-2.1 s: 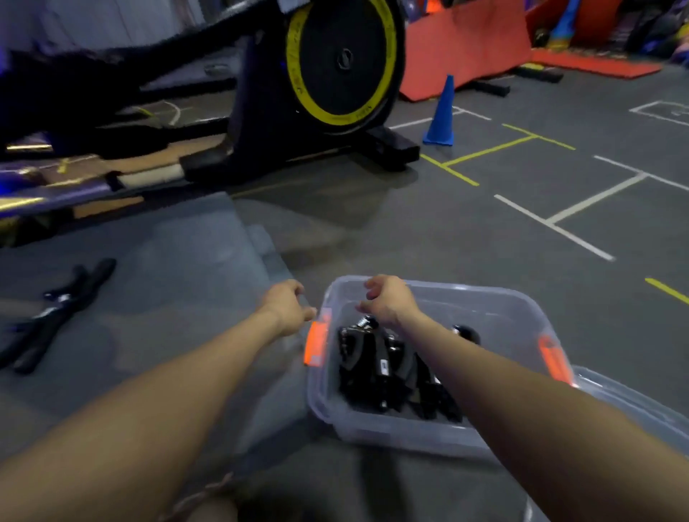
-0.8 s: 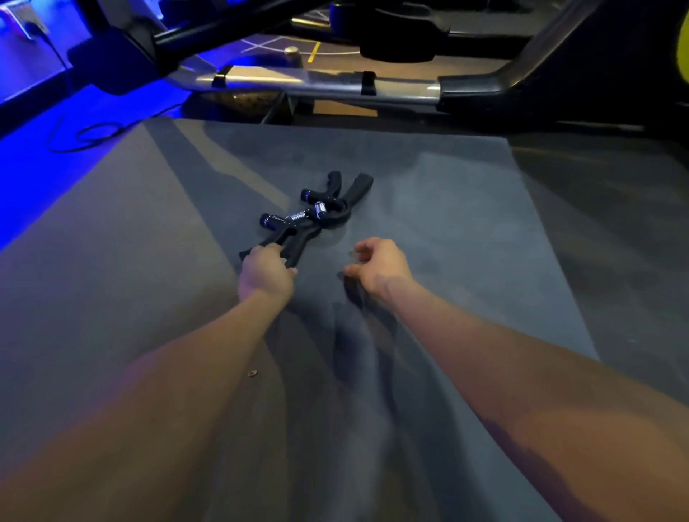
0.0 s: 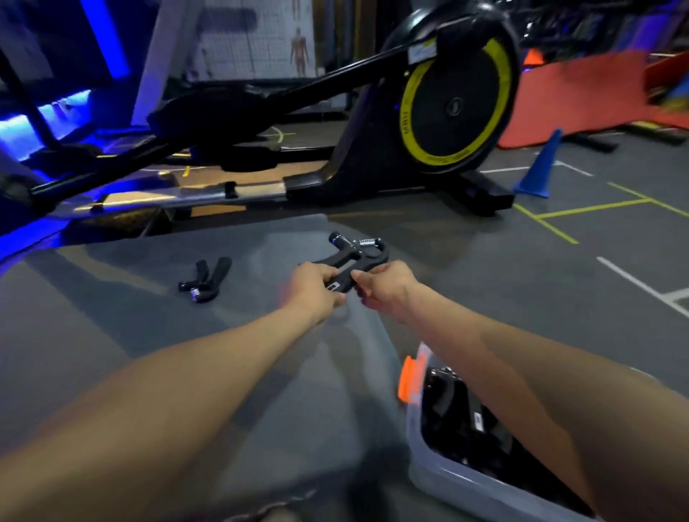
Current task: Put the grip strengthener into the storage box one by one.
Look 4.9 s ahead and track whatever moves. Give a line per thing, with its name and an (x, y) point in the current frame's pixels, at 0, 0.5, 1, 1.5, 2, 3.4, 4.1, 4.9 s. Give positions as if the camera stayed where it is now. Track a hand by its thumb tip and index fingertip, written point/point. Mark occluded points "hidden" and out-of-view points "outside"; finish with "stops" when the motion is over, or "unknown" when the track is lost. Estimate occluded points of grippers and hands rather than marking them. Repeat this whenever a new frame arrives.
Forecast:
black grip strengthener: (352, 262) (472, 327) (471, 374) (459, 383) (455, 389) hidden hidden (475, 404)
black grip strengthener: (207, 282) (207, 282) (207, 282) (207, 282) (207, 282) (209, 280) (291, 284) (540, 353)
left hand: (347, 297)/(344, 276) (477, 370)/(474, 341) (430, 383)/(426, 347) (427, 389)/(425, 346) (428, 384)/(427, 346) (213, 296)/(206, 290) (276, 277)/(277, 277) (525, 326)/(528, 317)
right hand: (354, 279)/(360, 283) (460, 337)/(472, 339) (474, 382)/(490, 382) (458, 389)/(482, 389) (459, 369)/(469, 359) (243, 296)/(250, 289) (302, 292)/(308, 270) (560, 380)/(565, 363)

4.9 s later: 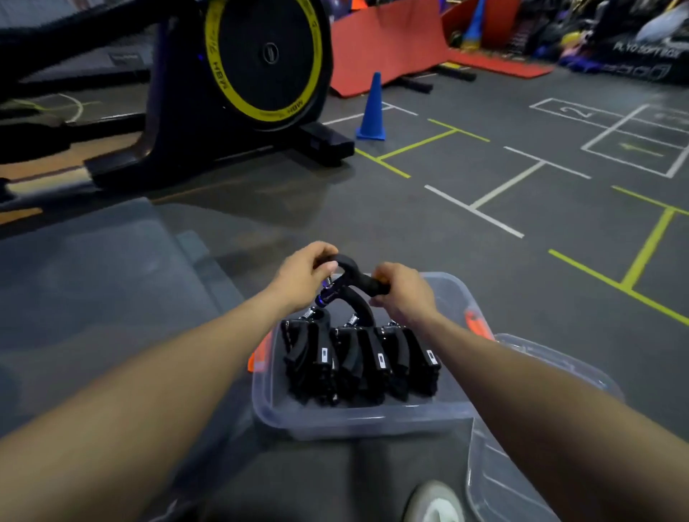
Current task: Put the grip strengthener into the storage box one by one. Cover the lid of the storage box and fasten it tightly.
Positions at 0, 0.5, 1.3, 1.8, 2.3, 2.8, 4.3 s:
black grip strengthener: (348, 285) (372, 318) (360, 337) (366, 343) (387, 364) stops
clear lid with orange handle: (549, 420) (549, 420) (549, 420) (549, 420) (549, 420) (549, 420) (655, 352)
left hand: (333, 265)/(336, 256) (343, 348)/(329, 307) (327, 367)/(319, 330) (342, 354)/(337, 318) (517, 319)/(503, 285) (611, 434)/(599, 400) (682, 306)/outside
right hand: (371, 303)/(373, 287) (383, 332)/(388, 328) (368, 346)/(376, 342) (374, 338)/(384, 323) (559, 313)/(562, 294) (659, 428)/(663, 416) outside

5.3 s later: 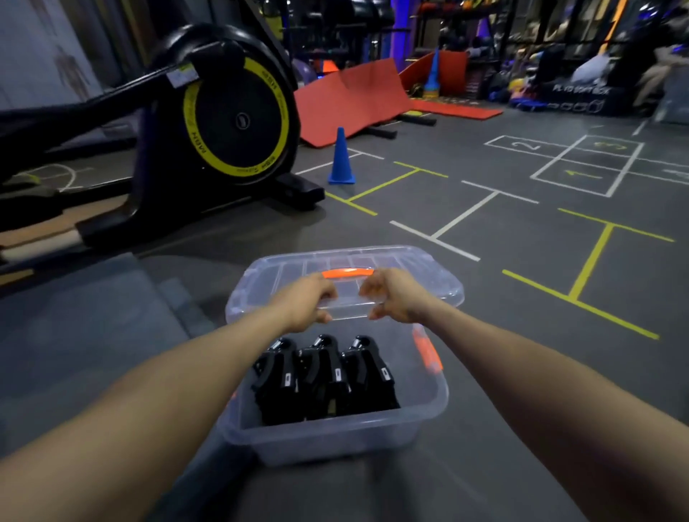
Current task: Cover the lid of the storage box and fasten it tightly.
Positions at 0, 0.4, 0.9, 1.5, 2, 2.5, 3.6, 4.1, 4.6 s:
clear lid with orange handle: (347, 280) (332, 325) (335, 353) (333, 357) (335, 357) (334, 356) (340, 357) stops
left hand: (330, 316)/(333, 293) (316, 374)/(321, 348) (316, 409)/(322, 399) (406, 372)/(395, 328) (411, 389)/(402, 334) (411, 388)/(402, 333) (244, 372)/(236, 386) (243, 376)/(230, 374) (243, 370)/(231, 365)
right hand: (371, 314)/(364, 291) (362, 370)/(352, 349) (373, 408)/(363, 391) (424, 340)/(428, 325) (419, 349)/(434, 359) (425, 349)/(438, 350) (274, 385)/(273, 350) stops

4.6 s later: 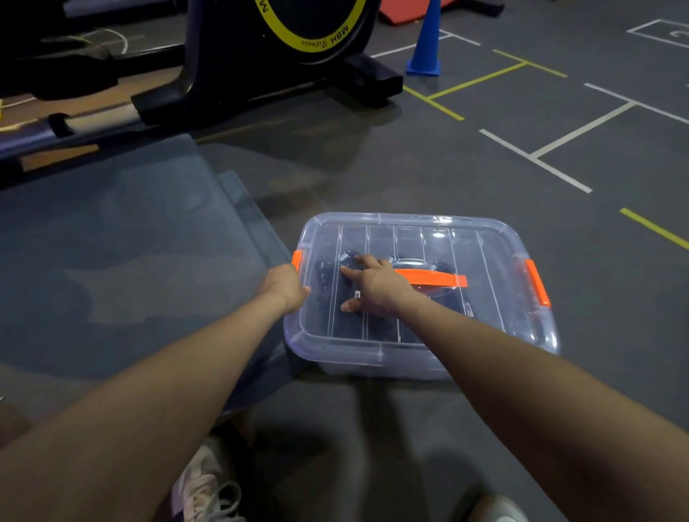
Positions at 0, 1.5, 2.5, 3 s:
clear lid with orange handle: (420, 287) (402, 240) (383, 212) (381, 206)
clear storage box with orange latches: (419, 308) (400, 274) (384, 243) (382, 235)
left hand: (308, 285)/(294, 277) (368, 302)/(363, 288) (374, 274)/(360, 258) (380, 268)/(365, 255)
right hand: (342, 307)/(341, 266) (453, 282)/(421, 264) (428, 249)/(407, 231) (432, 240)/(407, 223)

